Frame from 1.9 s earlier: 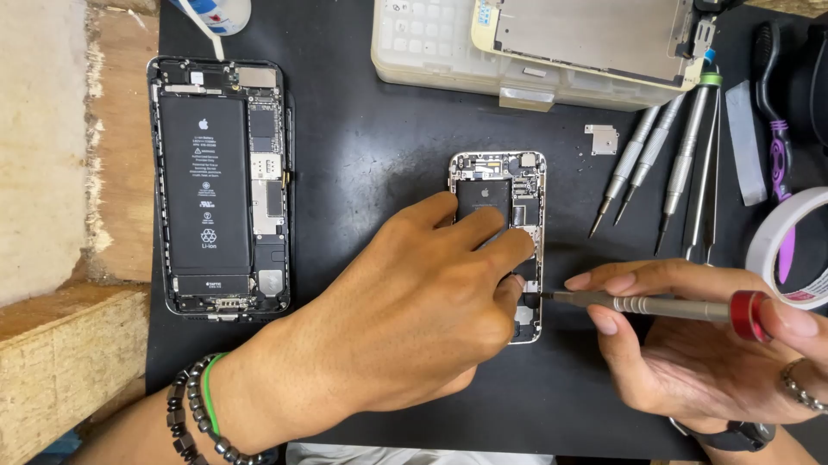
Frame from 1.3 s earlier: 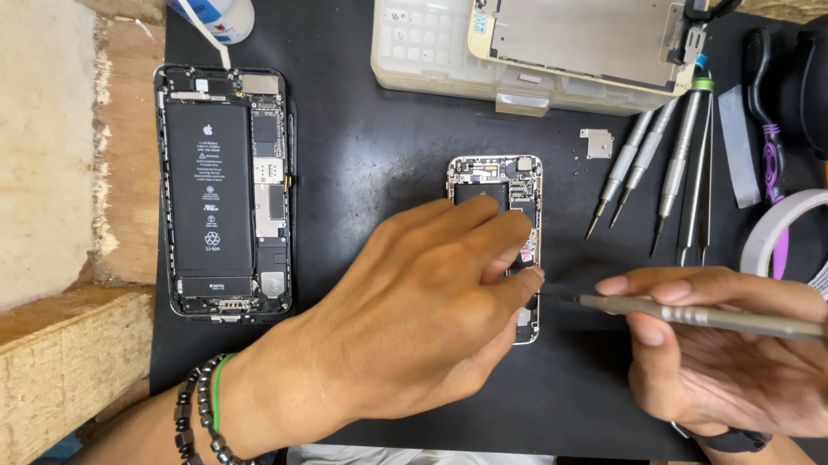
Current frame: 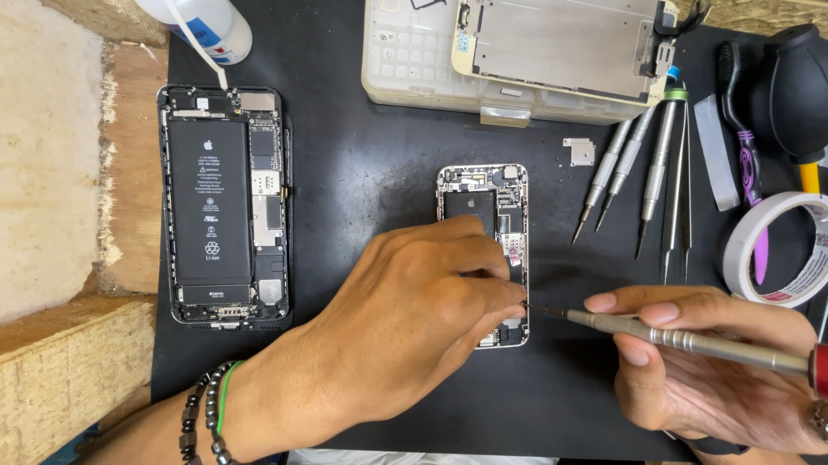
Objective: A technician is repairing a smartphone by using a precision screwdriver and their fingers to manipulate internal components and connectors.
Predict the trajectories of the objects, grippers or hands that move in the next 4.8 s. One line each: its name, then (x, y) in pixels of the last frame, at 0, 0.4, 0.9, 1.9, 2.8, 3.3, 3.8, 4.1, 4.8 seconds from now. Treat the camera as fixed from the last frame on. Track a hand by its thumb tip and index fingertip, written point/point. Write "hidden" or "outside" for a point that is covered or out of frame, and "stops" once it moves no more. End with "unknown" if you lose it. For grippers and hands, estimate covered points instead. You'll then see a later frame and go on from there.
silver precision screwdriver with red cap: (686, 341) (644, 345) (622, 352) (618, 359) (606, 363) (609, 359) (613, 358) (610, 358) (603, 361)
left hand: (525, 301)/(474, 321) (492, 257)/(461, 292) (485, 257)/(459, 295) (492, 271)/(459, 303) (513, 278)/(457, 306) (512, 273)/(462, 314) (484, 289)/(452, 315) (478, 294)/(448, 319) (473, 309)/(454, 328)
right hand: (627, 333)/(639, 322) (599, 355)/(596, 314) (678, 368)/(582, 333) (571, 369)/(579, 325) (618, 378)/(572, 341) (640, 388)/(595, 336) (647, 390)/(588, 334) (644, 373)/(570, 336) (577, 355)/(650, 393)

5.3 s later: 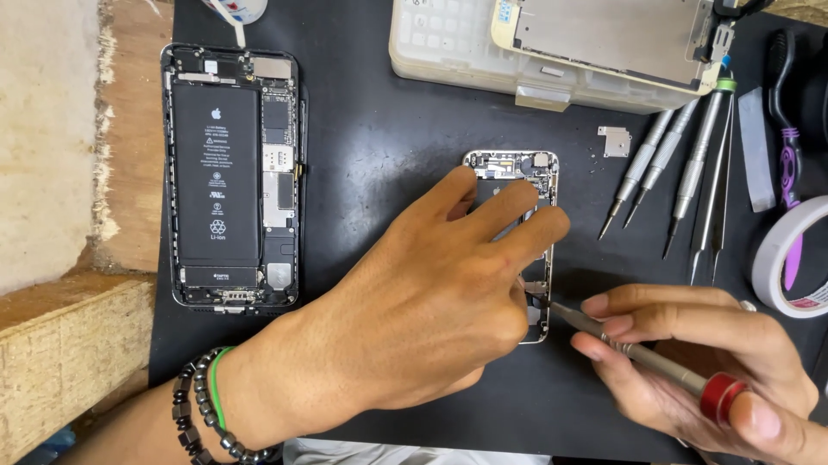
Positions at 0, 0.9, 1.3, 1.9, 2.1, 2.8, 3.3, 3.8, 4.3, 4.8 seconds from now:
silver precision screwdriver with red cap: (644, 357) (664, 332) (700, 311) (730, 316) (738, 309) (715, 275) (728, 262) (717, 130) (608, 94) (594, 94)
left hand: (491, 292)/(462, 317) (506, 278)/(474, 312) (489, 301)/(464, 309) (519, 273)/(496, 320) (510, 271)/(491, 316) (326, 198)/(357, 241) (322, 200)/(348, 237) (385, 189)/(415, 176) (475, 239)/(455, 137) (475, 238)/(445, 160)
right hand: (579, 346)/(694, 352) (604, 328)/(636, 304) (633, 295)/(660, 308) (690, 295)/outside (685, 285)/outside (690, 245)/(710, 286) (701, 241)/(742, 267) (660, 133)/outside (556, 107)/(727, 36) (542, 107)/(704, 36)

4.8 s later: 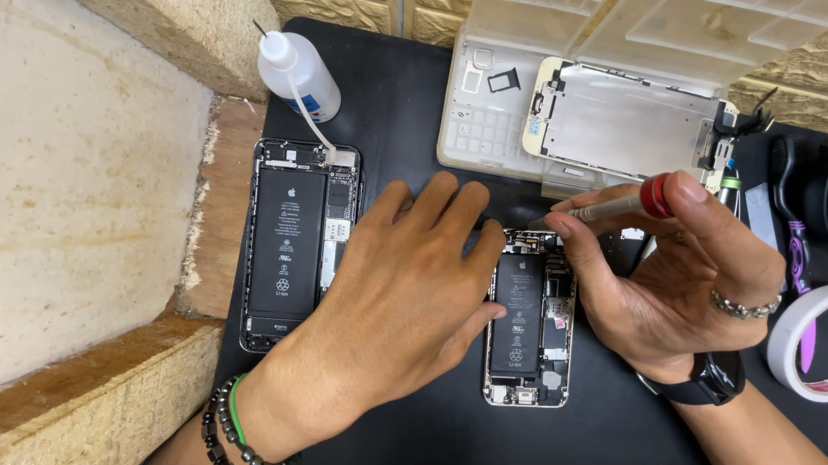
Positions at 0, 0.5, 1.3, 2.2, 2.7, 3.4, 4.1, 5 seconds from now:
silver precision screwdriver with red cap: (603, 209) (592, 225) (597, 222) (586, 234) (589, 228) (591, 231) (605, 211) (611, 211)
left hand: (498, 309)/(475, 245) (496, 309)/(472, 250) (464, 277)/(489, 248) (510, 320)/(500, 242) (507, 318)/(498, 241) (506, 312)/(500, 240) stops
right hand: (559, 207)/(686, 189) (549, 225)/(646, 200) (553, 222)/(666, 209) (632, 228)/(544, 237) (526, 237)/(676, 216) (534, 226)/(664, 212) (564, 209)/(669, 184) (566, 215)/(687, 192)

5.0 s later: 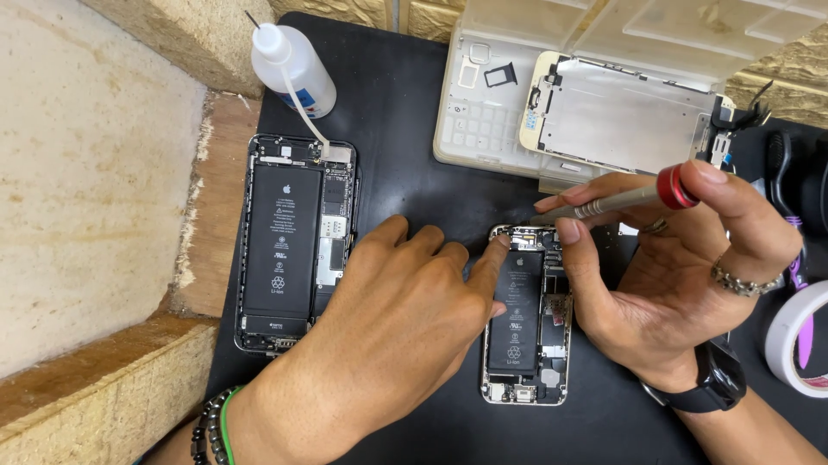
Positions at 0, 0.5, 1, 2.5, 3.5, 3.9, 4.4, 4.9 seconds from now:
silver precision screwdriver with red cap: (608, 204) (584, 226) (597, 217) (590, 222) (608, 208) (611, 209) (588, 229) (580, 233)
right hand: (563, 209)/(685, 183) (547, 227)/(647, 222) (561, 218)/(672, 195) (546, 221)/(659, 213) (558, 209)/(689, 187) (556, 213)/(689, 187) (522, 237)/(661, 202) (554, 235)/(632, 199)

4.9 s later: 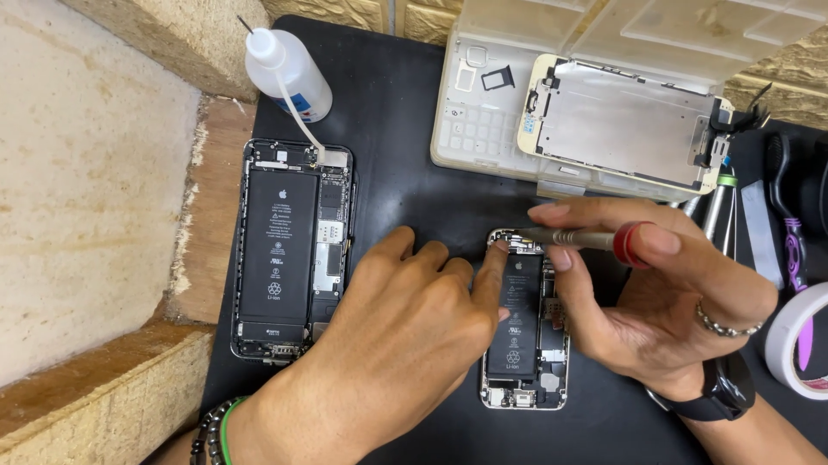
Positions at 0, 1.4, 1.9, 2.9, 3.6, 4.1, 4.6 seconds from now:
silver precision screwdriver with red cap: (577, 238) (591, 235) (588, 239) (579, 241) (575, 241) (569, 257) (585, 252)
left hand: (494, 298)/(496, 243) (498, 309)/(497, 243) (499, 309)/(499, 242) (497, 304)/(497, 241) (498, 306)/(496, 242) (498, 306)/(496, 241) (432, 282)/(422, 305)
right hand: (552, 240)/(629, 205) (617, 250)/(572, 237) (550, 235)/(663, 204) (535, 235)/(648, 223) (556, 241)/(631, 212) (545, 256)/(629, 261) (547, 248)/(668, 253)

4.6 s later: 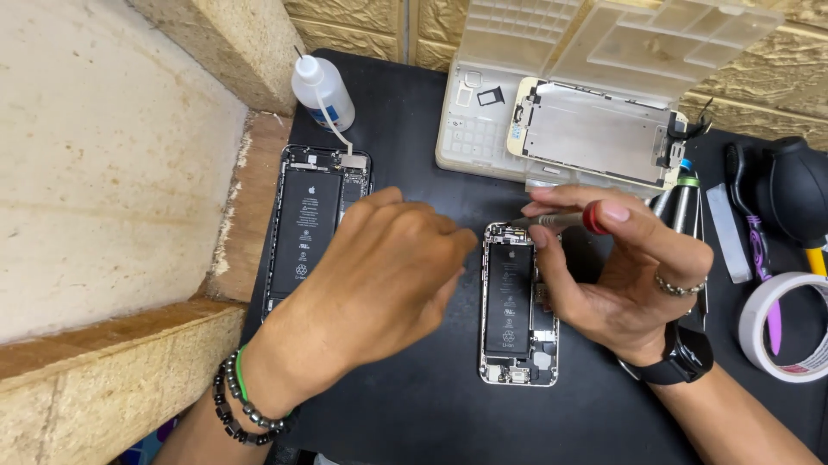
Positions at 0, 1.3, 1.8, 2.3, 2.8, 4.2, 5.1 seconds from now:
silver precision screwdriver with red cap: (559, 221) (645, 172) (796, 162) (717, 273) (699, 269) (567, 357) (604, 326)
left hand: (438, 261)/(429, 279) (390, 247)/(422, 278) (438, 216)/(424, 244) (437, 249)/(412, 265) (424, 240)/(422, 263) (550, 332)/(532, 350) (536, 295)/(560, 293)
right hand: (532, 225)/(614, 210) (608, 161)/(745, 141) (806, 152)/(767, 167) (728, 265)/(820, 250) (707, 261)/(790, 242) (518, 339)/(536, 321) (559, 300)/(570, 288)

